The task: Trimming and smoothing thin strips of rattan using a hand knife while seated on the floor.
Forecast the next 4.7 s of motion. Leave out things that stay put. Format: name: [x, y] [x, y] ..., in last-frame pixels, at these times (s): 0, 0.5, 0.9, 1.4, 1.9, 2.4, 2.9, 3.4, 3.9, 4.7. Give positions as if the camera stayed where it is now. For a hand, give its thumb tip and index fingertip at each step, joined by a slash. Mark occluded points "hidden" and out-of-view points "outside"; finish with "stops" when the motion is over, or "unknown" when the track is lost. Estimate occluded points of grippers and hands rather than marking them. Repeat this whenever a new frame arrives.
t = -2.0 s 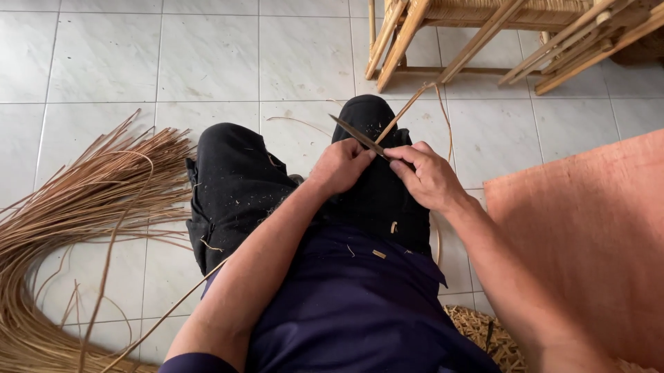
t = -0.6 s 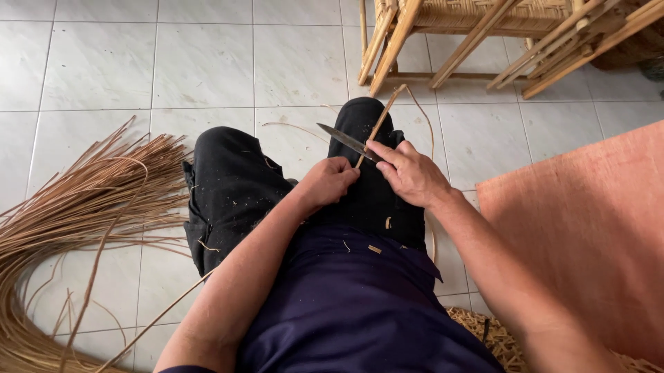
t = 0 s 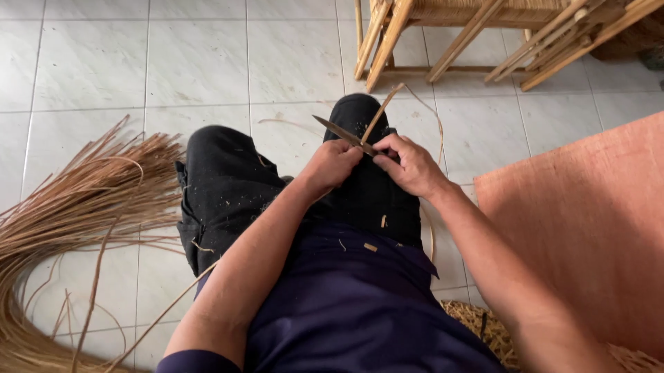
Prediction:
black-handled knife: [358, 143] [357, 146] [354, 147] [351, 149] [354, 145] [366, 148] [360, 146] [405, 173] [374, 139] [368, 141]
long thin rattan strip: [370, 127] [368, 126] [355, 160] [352, 167] [355, 159] [362, 148] [364, 152] [372, 148] [369, 152] [362, 166]
left hand: [364, 152]/[358, 166] [356, 165]/[351, 179] [353, 178]/[347, 192] [352, 186]/[343, 199] [354, 169]/[339, 180] [359, 161]/[350, 172] [367, 159]/[358, 175] [364, 172]/[357, 186] [365, 165]/[359, 180] [361, 188]/[352, 202]
right hand: [373, 162]/[374, 147] [372, 161]/[373, 148] [371, 163]/[371, 149] [372, 165]/[363, 142] [375, 162]/[367, 140] [384, 161]/[381, 132] [371, 159]/[367, 136] [400, 145]/[395, 130] [390, 155]/[382, 131] [383, 157]/[374, 130]

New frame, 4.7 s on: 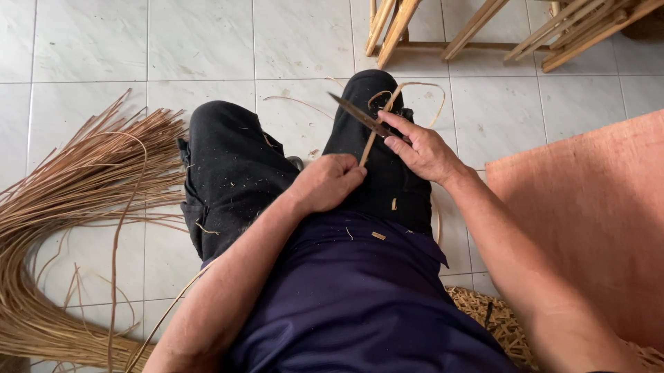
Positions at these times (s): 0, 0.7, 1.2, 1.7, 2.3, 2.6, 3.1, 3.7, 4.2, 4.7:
black-handled knife: [373, 125] [376, 123] [375, 120] [378, 185] [390, 205] stops
long thin rattan strip: [366, 151] [367, 142] [361, 157] [266, 111] [353, 139] [353, 133] [364, 139] [384, 125] [468, 77] [360, 118]
left hand: [365, 173]/[356, 187] [364, 158]/[353, 175] [350, 189]/[337, 206] [251, 138]/[242, 141] [334, 151]/[316, 149] [306, 145]/[303, 153] [291, 157]/[293, 158] [249, 186]/[246, 185] [149, 119]/[157, 112] [169, 82]/[154, 27]
right hand: [389, 142]/[380, 114] [393, 138]/[386, 105] [392, 140]/[381, 115] [402, 205]/[393, 185] [355, 149]/[355, 84] [401, 124]/[398, 142] [436, 128]/[431, 127] [566, 87]/[546, 96] [634, 82]/[602, 106] [437, 134]/[422, 148]

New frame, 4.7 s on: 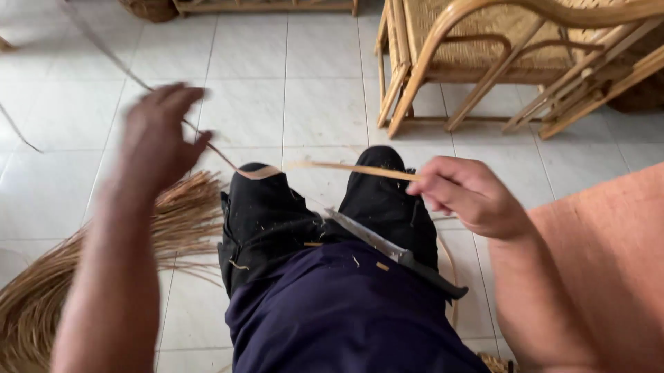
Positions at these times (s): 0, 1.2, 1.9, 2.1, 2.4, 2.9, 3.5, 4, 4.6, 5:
black-handled knife: [390, 250] [390, 250] [390, 250] [390, 250] [390, 250] [413, 233] [392, 197] [374, 183] stops
long thin rattan strip: [363, 170] [357, 207] [358, 216] [365, 216] [341, 174] [369, 192] [374, 189] [385, 180] [380, 180] [371, 195]
left hand: [209, 134]/[205, 95] [324, 215]/[327, 215] [342, 220]/[343, 216] [354, 223]/[355, 218] [323, 188]/[321, 186] [348, 201]/[345, 202] [366, 200]/[355, 208] [375, 199]/[362, 209] [375, 201]/[366, 215] [372, 208]/[364, 223]
right hand: [426, 185]/[414, 196] [392, 206]/[391, 216] [385, 221]/[377, 234] [382, 219]/[376, 230] [413, 251]/[416, 231] [442, 263]/[429, 240] [414, 212]/[405, 205] [394, 200]/[387, 190] stops

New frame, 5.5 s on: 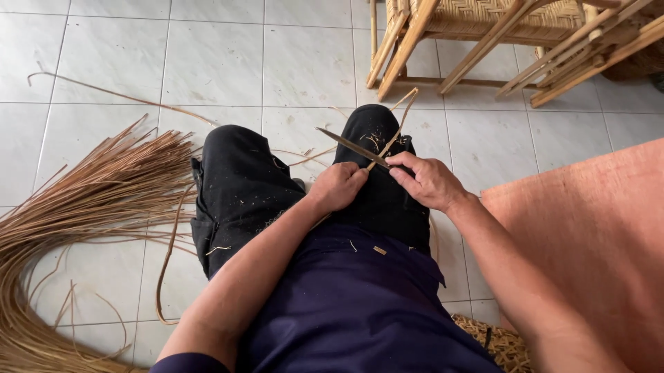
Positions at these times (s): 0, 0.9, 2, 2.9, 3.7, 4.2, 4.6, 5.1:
black-handled knife: [371, 157] [375, 150] [395, 212] stops
long thin rattan strip: [372, 165] [368, 174] [379, 157] [379, 169] [380, 170] [384, 150] [372, 151] [361, 161]
left hand: [368, 173]/[359, 187] [360, 190]/[349, 205] [346, 164]/[328, 159] [362, 166]/[351, 160] [366, 170]/[356, 162] [337, 148]/[342, 148] [283, 166]/[282, 166] [346, 164]/[334, 159]
right hand: [395, 173]/[387, 163] [396, 168]/[390, 156] [421, 161]/[416, 135] [403, 175]/[386, 191] [403, 177]/[392, 195] [434, 164]/[407, 169] [477, 154]/[456, 156] [384, 170]/[378, 183]

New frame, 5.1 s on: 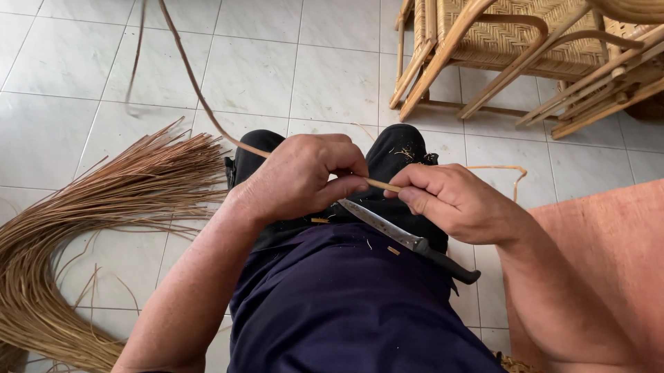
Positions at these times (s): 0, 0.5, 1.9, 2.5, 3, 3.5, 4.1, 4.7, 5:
long thin rattan strip: [381, 185] [386, 196] [388, 173] [373, 191] [374, 192] [378, 186] [379, 185] [372, 196] [372, 197]
left hand: [367, 187]/[355, 181] [368, 199]/[366, 193] [378, 178]/[377, 168] [367, 197]/[373, 195] [365, 212]/[370, 208] [368, 211]/[373, 207] [363, 200]/[372, 197] [359, 213]/[365, 214] [364, 215]/[363, 221]
right hand: [401, 196]/[395, 208] [408, 204]/[400, 218] [400, 184]/[400, 204] [379, 198]/[383, 212] [380, 209]/[393, 221] [376, 205]/[394, 218] [375, 205]/[383, 214] [374, 209]/[380, 224] [375, 212]/[379, 225]

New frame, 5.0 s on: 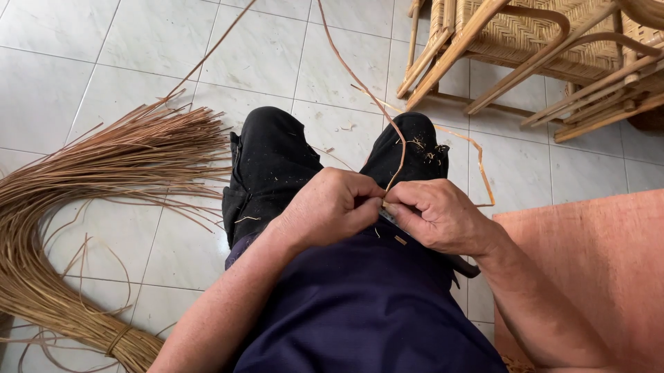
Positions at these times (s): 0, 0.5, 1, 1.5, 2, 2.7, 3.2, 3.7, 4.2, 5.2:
long thin rattan strip: [388, 189] [382, 192] [413, 194] [426, 186] [417, 186] [413, 194] [412, 190] [415, 194] [419, 193] [395, 205]
left hand: [378, 207]/[377, 213] [394, 215]/[395, 173] [403, 204]/[406, 200] [418, 195]/[416, 188] [413, 206]/[408, 200] [407, 213]/[401, 210] [411, 210]/[403, 205] [408, 214]/[406, 210] [415, 212]/[410, 210] [408, 223]/[404, 209]
right hand: [390, 204]/[392, 218] [402, 199]/[400, 212] [422, 194]/[426, 197] [432, 184]/[449, 199] [423, 199]/[435, 211] [415, 203]/[430, 216] [420, 197]/[425, 209] [423, 204]/[436, 220] [424, 203]/[435, 220] [414, 205]/[430, 223]

